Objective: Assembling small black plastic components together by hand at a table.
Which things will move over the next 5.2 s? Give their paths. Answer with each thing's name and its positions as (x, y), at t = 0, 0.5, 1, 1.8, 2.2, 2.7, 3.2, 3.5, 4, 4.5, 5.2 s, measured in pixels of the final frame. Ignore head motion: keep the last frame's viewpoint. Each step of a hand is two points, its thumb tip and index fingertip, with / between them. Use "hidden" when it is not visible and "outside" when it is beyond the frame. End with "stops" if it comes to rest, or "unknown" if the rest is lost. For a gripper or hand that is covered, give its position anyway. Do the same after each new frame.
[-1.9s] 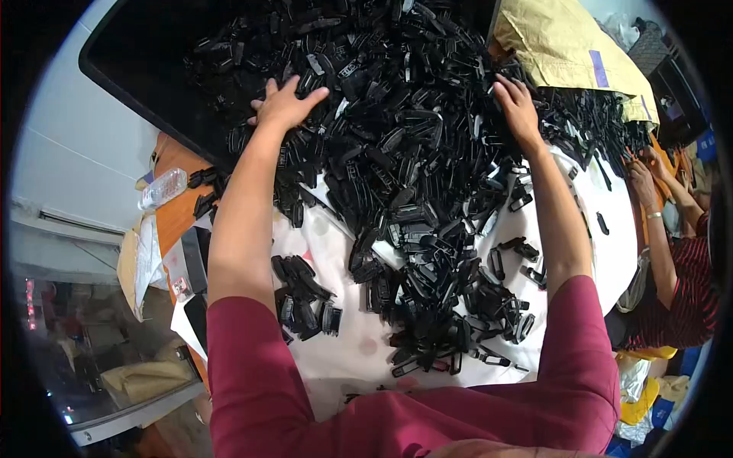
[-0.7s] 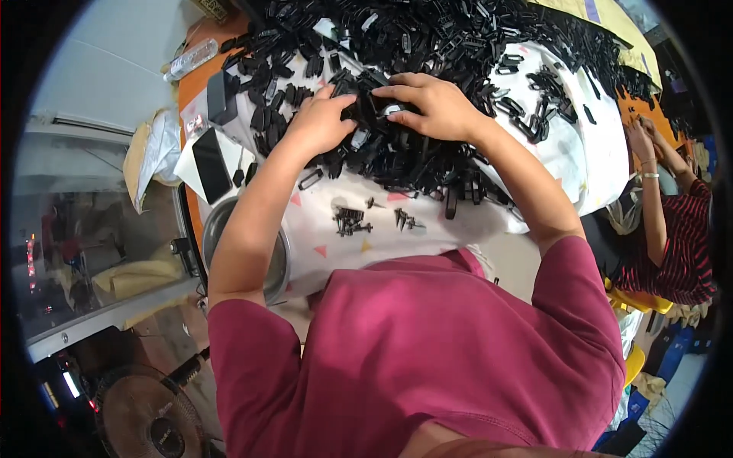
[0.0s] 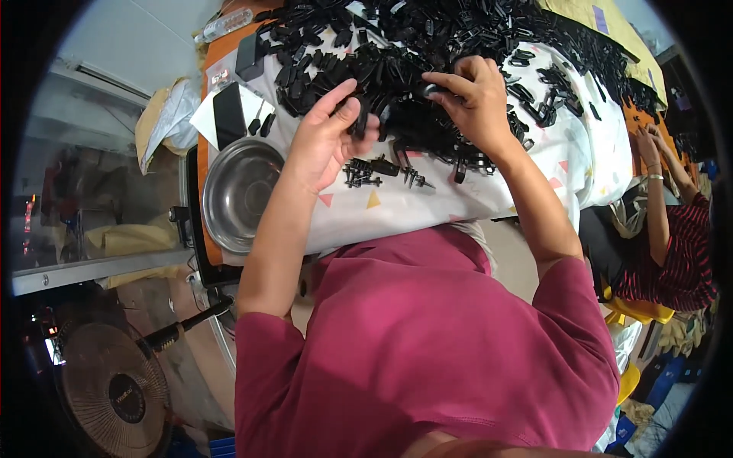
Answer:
black plastic clip cover: (361, 118) (385, 137) (383, 142) (381, 175) (378, 176) (374, 176) (370, 177) hidden hidden hidden hidden
black plastic clip frame: (436, 89) (406, 133) (395, 141) (383, 175) hidden hidden hidden hidden hidden hidden hidden
black plastic clip cover: hidden hidden hidden hidden (354, 114) (375, 136) (402, 165) (402, 170) (390, 174) (346, 149) hidden
black plastic clip frame: hidden hidden hidden hidden (432, 179) (426, 172) (417, 163) (415, 170) (396, 178) (346, 151) hidden
left hand: (353, 99)/(360, 90) (374, 146)/(385, 122) (383, 151)/(382, 129) (371, 154)/(375, 155) (358, 125)/(347, 118) (408, 171)/(386, 164) (405, 176)/(398, 154) (398, 177)/(390, 156) (373, 169)/(387, 153) (368, 143)/(361, 136) (369, 151)/(359, 147)
right hand: (444, 93)/(432, 75) (405, 141)/(400, 120) (404, 154)/(401, 127) (428, 185)/(427, 169) (442, 189)/(443, 177) (421, 154)/(413, 144) (422, 154)/(426, 162) (421, 166)/(424, 170) (400, 191)/(404, 187) (418, 170)/(416, 159) (402, 147)/(405, 122)

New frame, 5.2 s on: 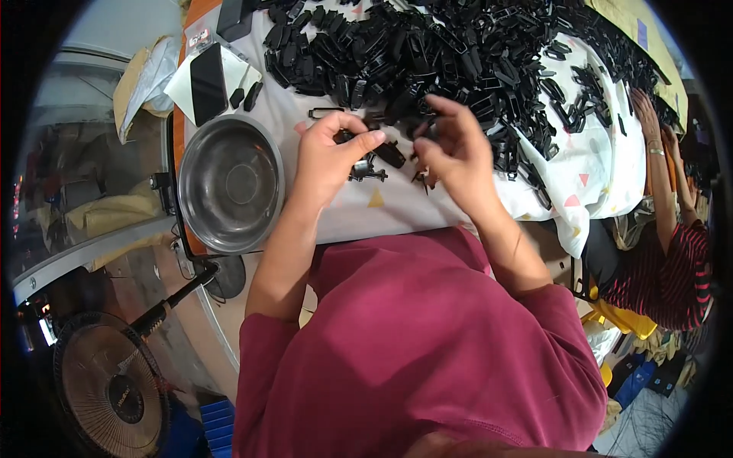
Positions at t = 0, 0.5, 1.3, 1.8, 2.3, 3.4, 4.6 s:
black plastic clip cover: (373, 124) (404, 138) (406, 151) (401, 170) hidden hidden hidden
black plastic clip frame: (421, 124) (421, 120) (424, 150) (409, 176) hidden hidden hidden
black plastic clip: hidden hidden hidden hidden hidden (384, 148) (399, 156)
left hand: (376, 138)/(365, 131) (409, 154)/(402, 119) (407, 165)/(401, 136) (388, 169)/(390, 144) (277, 165)/(276, 151) (376, 162)/(373, 135) (381, 137)/(394, 133)
right hand: (419, 141)/(425, 109) (441, 125)/(442, 136) (435, 145)/(438, 153) (405, 190)/(416, 160) (375, 145)/(374, 133) (425, 153)/(418, 153) (414, 175)/(418, 158)

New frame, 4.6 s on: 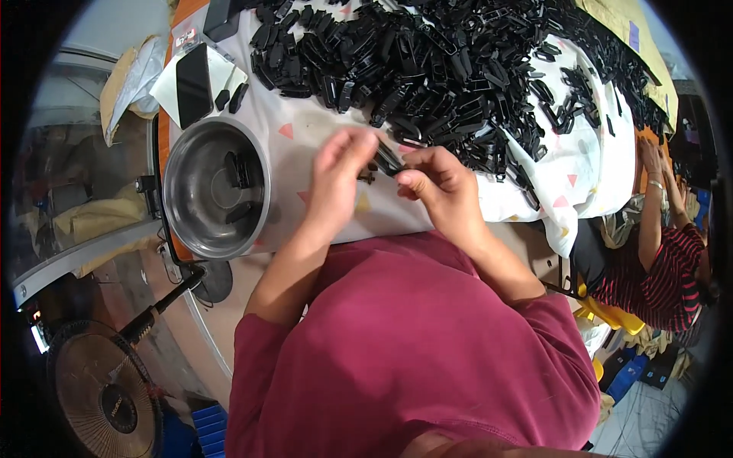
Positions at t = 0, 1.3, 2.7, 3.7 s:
black plastic clip: (387, 158) (360, 146) hidden hidden
left hand: (369, 139)/(382, 135) (399, 140)/(394, 115) (383, 135)/(391, 121) (377, 122)/(381, 108)
right hand: (402, 178)/(406, 160) (467, 123)/(467, 102) (406, 164)/(411, 146) (454, 127)/(453, 106)

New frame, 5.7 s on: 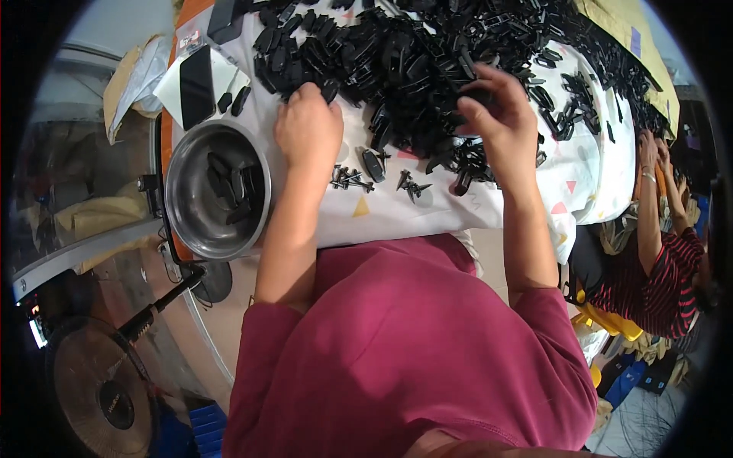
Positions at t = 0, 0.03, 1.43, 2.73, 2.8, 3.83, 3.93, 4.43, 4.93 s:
black plastic clip: (329, 90) (329, 92) (398, 137) (344, 148) (354, 148) (373, 195) (365, 180) hidden hidden
black plastic clip: hidden hidden hidden (461, 91) (441, 110) (402, 143) (390, 137) hidden hidden
black plastic clip: hidden hidden hidden hidden hidden hidden hidden (475, 80) (410, 127)
left hand: (335, 106)/(315, 102) (336, 107)/(316, 102) (385, 134)/(390, 111) (379, 148)/(370, 117) (392, 151)/(385, 117) (372, 131)/(395, 123) (358, 117)/(379, 118) (384, 144)/(372, 142) (394, 150)/(401, 120)
right hand: (462, 99)/(470, 70) (460, 106)/(464, 79) (412, 163)/(414, 127) (459, 91)/(462, 58) (450, 107)/(446, 69) (415, 153)/(418, 141) (411, 139)/(416, 133) (467, 90)/(469, 67) (422, 137)/(417, 109)

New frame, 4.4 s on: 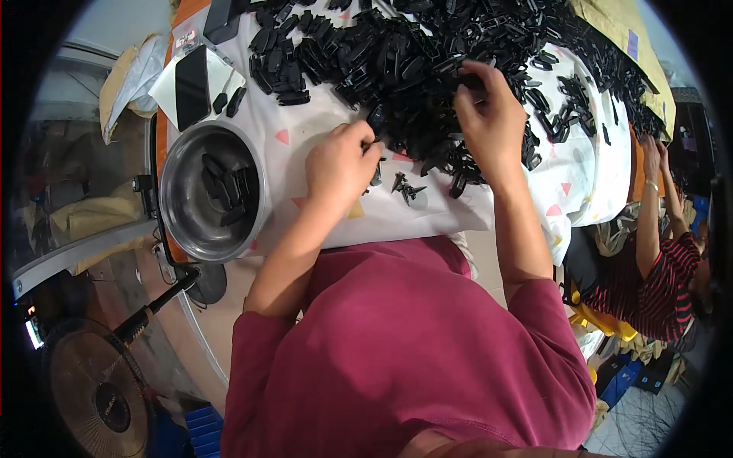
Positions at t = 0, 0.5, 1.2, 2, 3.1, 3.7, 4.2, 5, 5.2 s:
black plastic clip: (470, 82) (404, 130) (401, 139) hidden hidden hidden hidden hidden hidden
black plastic clip: hidden hidden hidden (439, 43) (395, 136) (393, 142) hidden hidden hidden
black plastic clip: hidden hidden hidden hidden hidden hidden hidden (398, 74) (411, 93)
left hand: (378, 147)/(365, 144) (387, 153)/(395, 123) (402, 154)/(396, 132) (254, 145)/(242, 127) (372, 145)/(374, 119) (363, 126)/(384, 117) (359, 78)/(351, 73) (398, 83)/(383, 75) (402, 91)/(406, 87)
right hand: (462, 93)/(464, 70) (416, 140)/(411, 112) (422, 161)/(417, 136) (429, 50)/(442, 37) (425, 153)/(412, 126) (400, 152)/(400, 131) (421, 80)/(412, 61) (458, 90)/(465, 64) (430, 89)/(432, 66)

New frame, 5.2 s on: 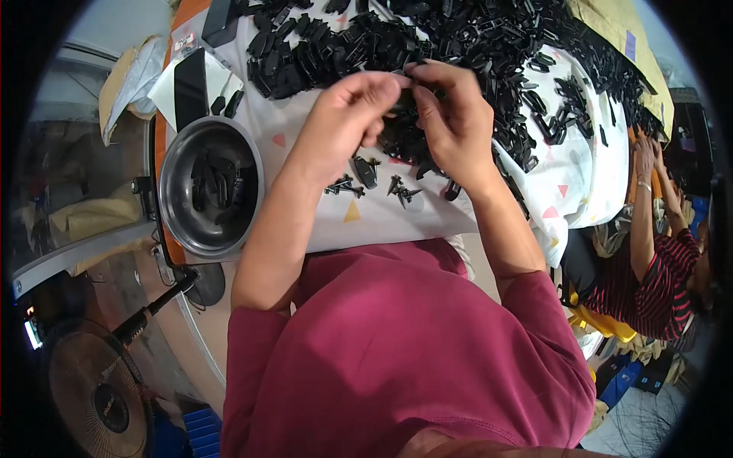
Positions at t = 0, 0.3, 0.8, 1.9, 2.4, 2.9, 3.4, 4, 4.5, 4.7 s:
black plastic clip: hidden hidden hidden hidden (410, 85) (402, 104) (369, 90) (380, 101) (390, 111) (394, 115)
black plastic clip: hidden hidden hidden hidden hidden hidden hidden (440, 87) (428, 78) (430, 79)
left hand: (394, 94)/(398, 90) (416, 121)/(400, 94) (411, 126)/(395, 88) (394, 83)/(381, 77) (398, 103)/(391, 75) (404, 107)/(407, 91) (345, 64)/(356, 63) (408, 101)/(394, 93) (418, 76)/(414, 74) (397, 65)/(405, 55)
right hand: (423, 92)/(423, 69) (431, 99)/(432, 64) (444, 125)/(430, 99) (450, 99)/(440, 82) (430, 97)/(428, 71) (423, 128)/(420, 102) (418, 70)/(417, 60) (452, 93)/(459, 84) (442, 88)/(429, 67) (460, 84)/(431, 76)

